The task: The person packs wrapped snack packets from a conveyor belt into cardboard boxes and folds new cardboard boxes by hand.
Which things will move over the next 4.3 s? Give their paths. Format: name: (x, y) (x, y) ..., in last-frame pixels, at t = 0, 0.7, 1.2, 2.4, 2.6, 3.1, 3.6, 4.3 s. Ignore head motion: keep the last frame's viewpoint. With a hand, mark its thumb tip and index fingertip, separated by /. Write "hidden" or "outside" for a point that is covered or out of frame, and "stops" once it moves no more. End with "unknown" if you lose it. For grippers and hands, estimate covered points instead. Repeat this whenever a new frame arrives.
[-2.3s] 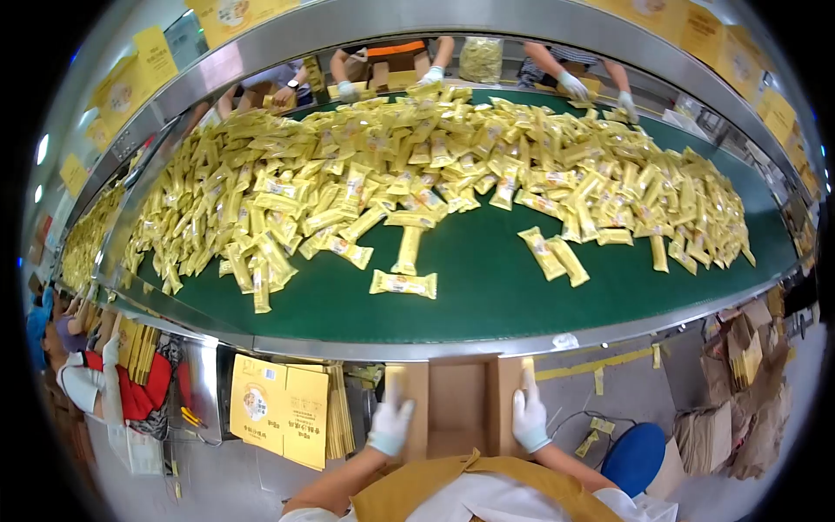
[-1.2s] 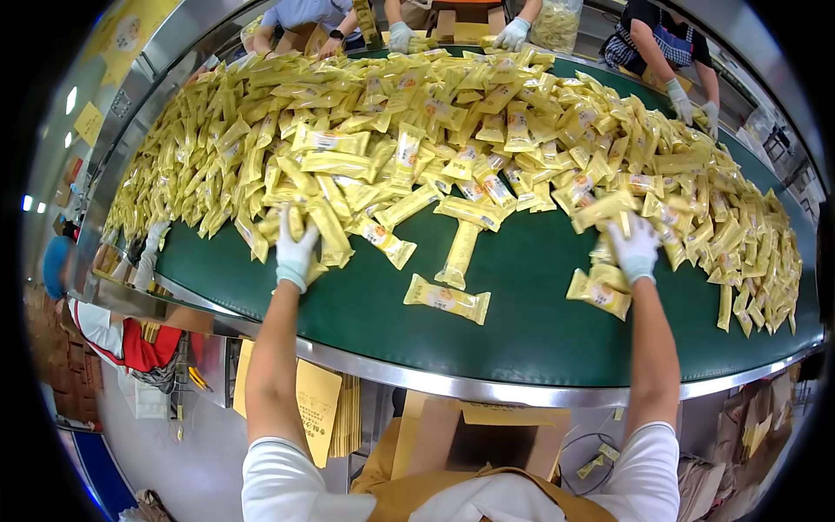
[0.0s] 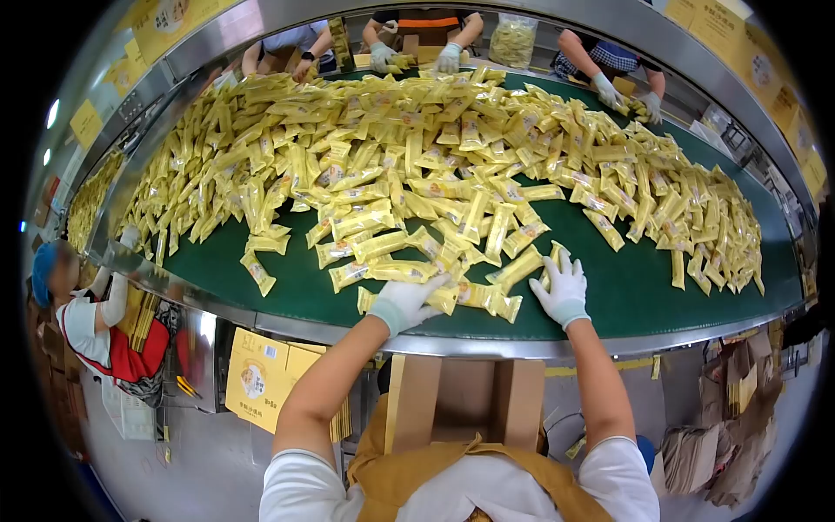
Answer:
bunch of yellow snack packets: (433, 298) (400, 315) (435, 251) (411, 285) (411, 286) (408, 304) (409, 309) (422, 295)
bunch of yellow snack packets: (555, 264) (594, 285) (547, 258) (517, 283) (524, 294) (534, 319) (525, 302) (520, 305)
left hand: (436, 314)/(445, 278) (405, 335)/(402, 301) (447, 271)/(425, 249) (406, 297)/(405, 281) (407, 300)/(404, 278) (422, 331)/(417, 285) (423, 337)/(405, 282) (433, 319)/(417, 265)
right hand: (532, 284)/(546, 258) (586, 300)/(609, 279) (543, 279)/(557, 266) (518, 308)/(526, 283) (522, 306)/(520, 298) (524, 344)/(536, 300) (527, 331)/(535, 282) (519, 330)/(527, 286)

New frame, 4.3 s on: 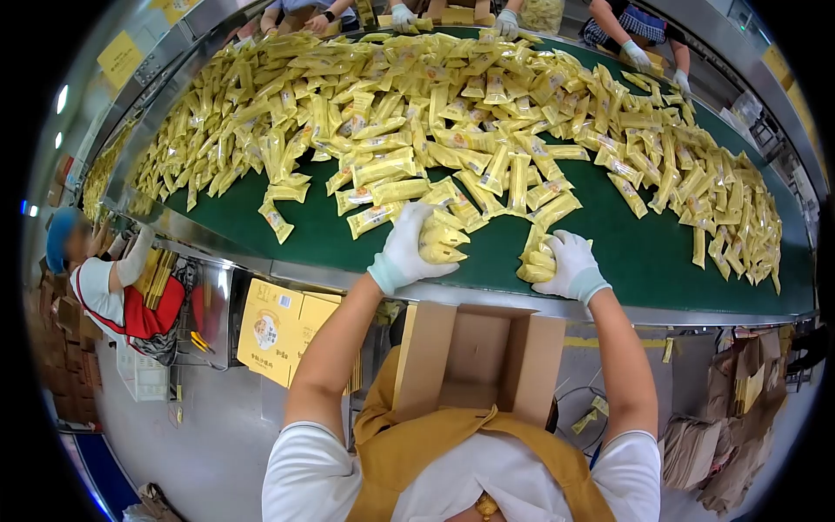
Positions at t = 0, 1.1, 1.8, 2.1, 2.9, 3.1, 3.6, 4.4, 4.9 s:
bunch of yellow snack packets: (441, 239) (439, 241) (439, 241) (439, 241) (444, 237) (445, 238) (445, 245) (440, 204) (455, 218)
bunch of yellow snack packets: (540, 260) (560, 264) (560, 264) (560, 264) (544, 244) (545, 249) (550, 265) (524, 263) (540, 260)
single yellow snack packet: hidden (681, 331) outside hidden hidden hidden hidden hidden hidden
left hand: (450, 265)/(437, 209) (509, 334)/(529, 291) (492, 316)/(507, 283) (424, 263)/(423, 238) (453, 259)/(444, 218) (454, 260)/(444, 217) (452, 269)/(445, 227) (452, 234)/(428, 193) (456, 250)/(436, 199)
right hand: (538, 286)/(548, 242) (638, 325)/(627, 315) (624, 468)/(621, 467) (613, 335)/(618, 324) (540, 271)/(552, 225) (544, 260)/(562, 227) (561, 265)/(576, 247) (530, 287)/(540, 265) (530, 285)/(552, 238)

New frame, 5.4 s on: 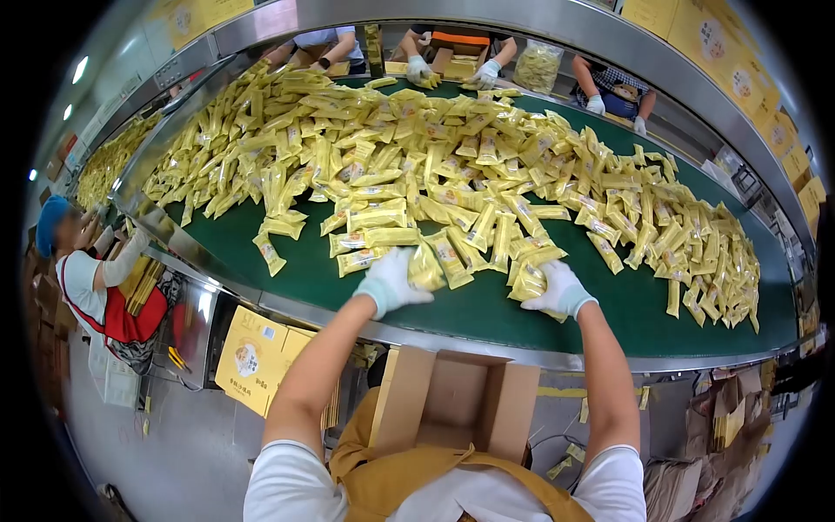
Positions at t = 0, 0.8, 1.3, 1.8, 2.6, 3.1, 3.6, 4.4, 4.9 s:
bunch of yellow snack packets: (423, 266) (412, 269) (427, 300) (402, 354) (464, 388) (460, 383) stops
bunch of yellow snack packets: (531, 282) (523, 308) (539, 313) (492, 403) (439, 438) (450, 425) stops
bunch of yellow snack packets: hidden hidden hidden hidden hidden hidden (407, 268) (415, 329) (430, 300)
bunch of yellow snack packets: hidden hidden hidden hidden hidden hidden (527, 253) (513, 335) (540, 282)
left hand: (430, 298)/(410, 253) (413, 301)/(407, 255) (434, 330)/(421, 267) (389, 388)/(412, 307) (466, 392)/(486, 367) (425, 348)/(446, 333) (418, 250)/(405, 221) (408, 340)/(418, 317) (418, 310)/(428, 287)
right hand: (525, 306)/(538, 272) (516, 333)/(532, 298) (526, 329)/(559, 286) (492, 431)/(496, 357) (438, 457)/(440, 421) (531, 345)/(517, 339) (487, 246)/(507, 222) (521, 348)/(518, 319) (531, 302)/(551, 285)

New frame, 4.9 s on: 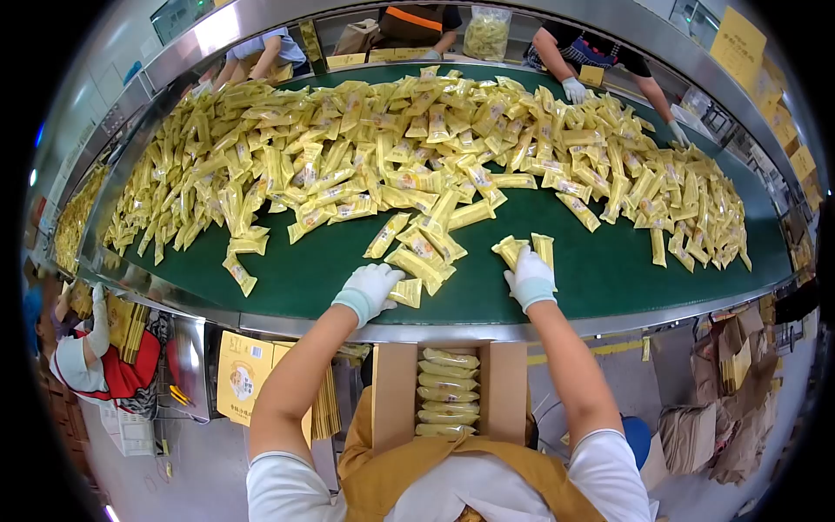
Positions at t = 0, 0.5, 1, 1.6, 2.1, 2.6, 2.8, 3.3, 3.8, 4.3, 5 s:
bunch of yellow snack packets: (402, 291) (430, 282) (403, 291) (327, 275) (401, 248) (406, 263) (389, 270) (437, 369) (458, 375) (460, 371) (451, 368)
bunch of yellow snack packets: (513, 253) (544, 249) (525, 265) (408, 249) (470, 293) (497, 282) (507, 282) (435, 419) (435, 424) (443, 419) (448, 409)
left hand: (392, 303)/(397, 279) (414, 286)/(431, 272) (408, 325)/(406, 272) (329, 270)/(338, 258) (422, 257)/(390, 246) (422, 292)/(387, 235) (402, 296)/(359, 244) (443, 392)/(451, 334) (458, 379)/(478, 349) (443, 399)/(472, 357) (400, 219)/(389, 197)
right hand: (508, 275)/(525, 255) (539, 263)/(554, 252) (524, 289)/(547, 247) (389, 268)/(416, 245) (475, 321)/(471, 278) (499, 308)/(503, 252) (504, 313)/(525, 247) (455, 428)/(430, 406) (454, 431)/(448, 413) (465, 434)/(451, 418) (433, 244)/(434, 211)

